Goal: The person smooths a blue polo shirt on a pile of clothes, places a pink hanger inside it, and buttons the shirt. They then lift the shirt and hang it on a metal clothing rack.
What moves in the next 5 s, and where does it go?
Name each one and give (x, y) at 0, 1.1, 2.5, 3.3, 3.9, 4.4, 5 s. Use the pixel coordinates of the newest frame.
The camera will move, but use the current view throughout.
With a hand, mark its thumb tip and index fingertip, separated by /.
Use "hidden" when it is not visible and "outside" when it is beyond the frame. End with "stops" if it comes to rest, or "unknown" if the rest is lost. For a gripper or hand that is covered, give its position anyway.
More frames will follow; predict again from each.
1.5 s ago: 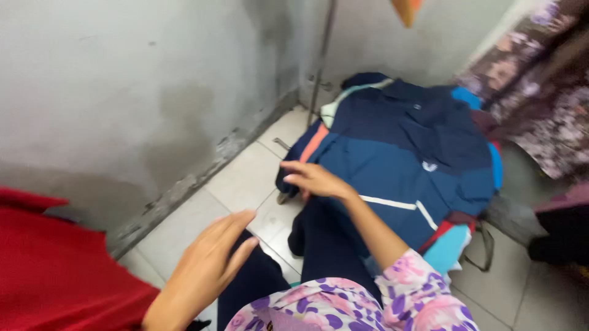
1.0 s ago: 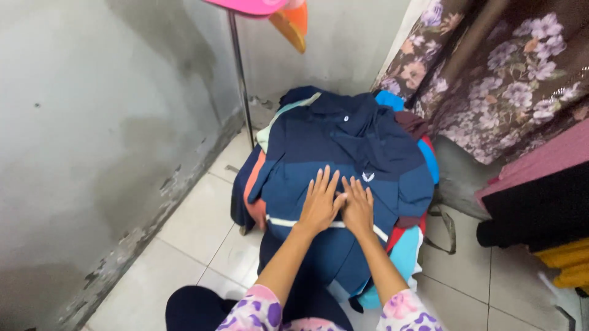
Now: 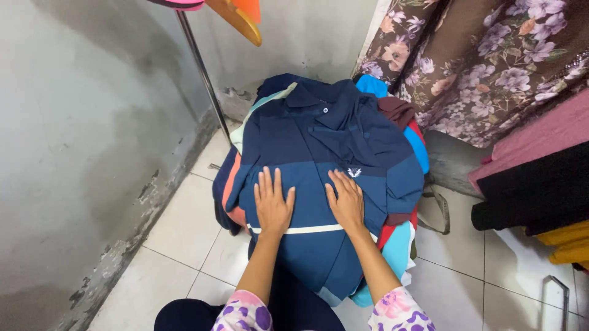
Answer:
blue polo shirt: (320, 175) (328, 206) (333, 196) (328, 193) (332, 197) (329, 198) (329, 202)
left hand: (294, 189)/(278, 170) (279, 216)/(269, 205) (350, 226)/(342, 201) (347, 225)/(339, 202) (347, 227)/(339, 204) stops
right hand: (326, 186)/(328, 171) (394, 205)/(414, 183) (356, 140)/(350, 128) (331, 193)/(332, 170) (419, 129)/(427, 126) (375, 157)/(378, 132) (321, 144)/(326, 131)

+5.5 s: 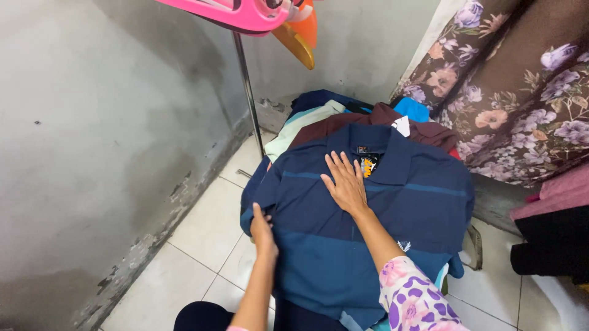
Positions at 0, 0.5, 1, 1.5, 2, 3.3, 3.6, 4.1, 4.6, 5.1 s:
blue polo shirt: (359, 225) (353, 223) (354, 221) (352, 218) stops
left hand: (256, 204)/(268, 213) (218, 173)/(200, 172) (297, 169)/(286, 159) (315, 141)/(312, 136) (347, 166)/(337, 145) (364, 210)/(349, 186) (363, 234)/(355, 208) (356, 227)/(347, 205) (380, 240)/(373, 215) (376, 240)/(371, 217)
right hand: (323, 176)/(326, 155) (321, 176)/(323, 156) (322, 175)/(323, 155) (325, 175)/(332, 154) (334, 177)/(332, 169) (400, 166)/(417, 149) (376, 183)/(377, 164) (352, 197)/(357, 177) (380, 241)/(374, 219) (398, 201)/(405, 180)

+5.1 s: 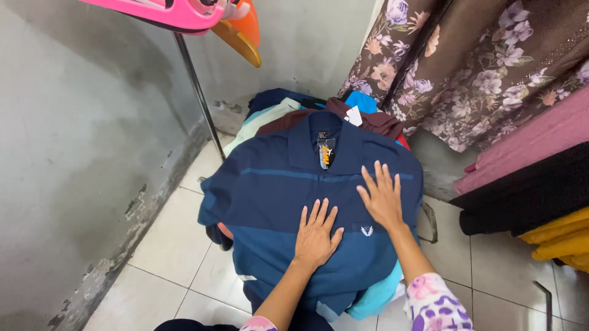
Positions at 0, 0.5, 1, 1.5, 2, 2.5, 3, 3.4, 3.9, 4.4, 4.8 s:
left hand: (342, 229)/(336, 208) (340, 231)/(333, 208) (341, 231)/(333, 209) (289, 186)/(272, 169) (290, 158)/(281, 145) (241, 165)/(228, 160) (296, 168)/(290, 156) (296, 159)/(280, 144) (265, 170)/(253, 158) (309, 203)/(301, 182) (254, 200)/(235, 192)
right hand: (359, 189)/(363, 169) (356, 163)/(362, 145) (299, 177)/(298, 154) (301, 165)/(300, 146) (302, 166)/(300, 147) (301, 166)/(299, 148) (301, 168)/(299, 149) (302, 168)/(300, 149) (300, 167)/(299, 148) (301, 170)/(300, 151) (297, 177)/(298, 158)

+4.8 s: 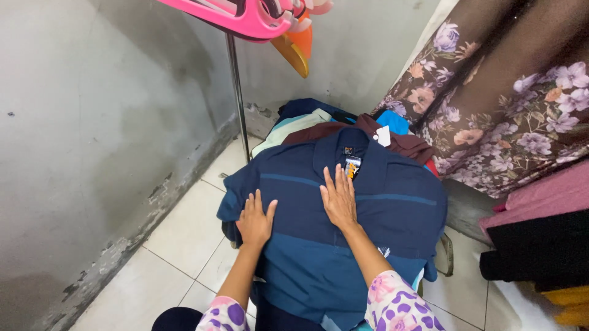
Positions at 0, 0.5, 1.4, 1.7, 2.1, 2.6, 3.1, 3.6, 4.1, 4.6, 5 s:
left hand: (276, 202)/(258, 191) (321, 208)/(309, 187) (339, 236)/(335, 215) (341, 238)/(335, 216) (340, 238)/(335, 215) (340, 239)/(332, 216) (339, 238)/(332, 214) (341, 238)/(334, 214) (332, 224)/(329, 201) (326, 206)/(316, 184) (337, 220)/(331, 198)
right hand: (322, 187)/(325, 168) (300, 253)/(297, 233) (339, 211)/(344, 189) (344, 221)/(346, 201) (382, 201)/(388, 183) (381, 189)/(388, 160) (411, 185)/(424, 181) (373, 235)/(381, 215) (345, 227)/(350, 207) (327, 218)/(334, 195) (332, 188)/(339, 170)

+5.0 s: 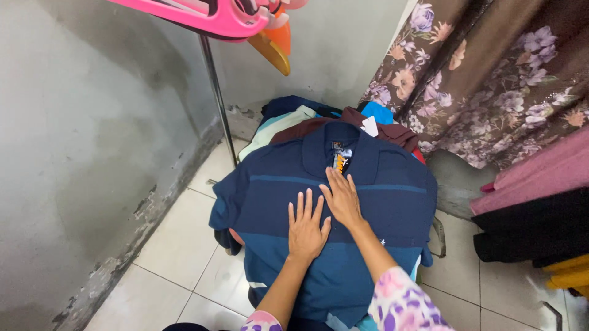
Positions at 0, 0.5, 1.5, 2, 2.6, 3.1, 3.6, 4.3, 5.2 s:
left hand: (329, 219)/(321, 198) (328, 221)/(321, 199) (326, 222)/(320, 201) (326, 223)/(319, 201) (324, 222)/(318, 200) (293, 228)/(282, 204) (342, 248)/(323, 223) (348, 253)/(346, 227) (286, 197)/(270, 180)
right hand: (321, 188)/(327, 168) (314, 165)/(324, 150) (309, 194)/(309, 172) (362, 163)/(378, 149) (379, 201)/(400, 189) (338, 228)/(343, 209) (321, 210)/(330, 189) (346, 239)/(345, 218) (327, 212)/(333, 190)

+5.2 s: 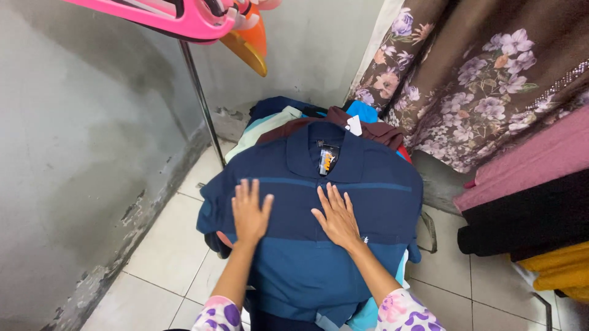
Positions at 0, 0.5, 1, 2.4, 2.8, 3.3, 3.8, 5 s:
left hand: (272, 197)/(255, 180) (312, 202)/(300, 180) (304, 200)/(299, 180) (302, 202)/(295, 180) (302, 202)/(295, 180) (300, 201)/(293, 180) (284, 191)/(277, 174) (314, 231)/(303, 209)
right hand: (314, 211)/(319, 188) (315, 209)/(320, 186) (307, 198)/(314, 175) (360, 166)/(374, 151) (335, 153)/(348, 134) (317, 157)/(325, 143) (272, 161)/(270, 153) (213, 125)/(196, 109)

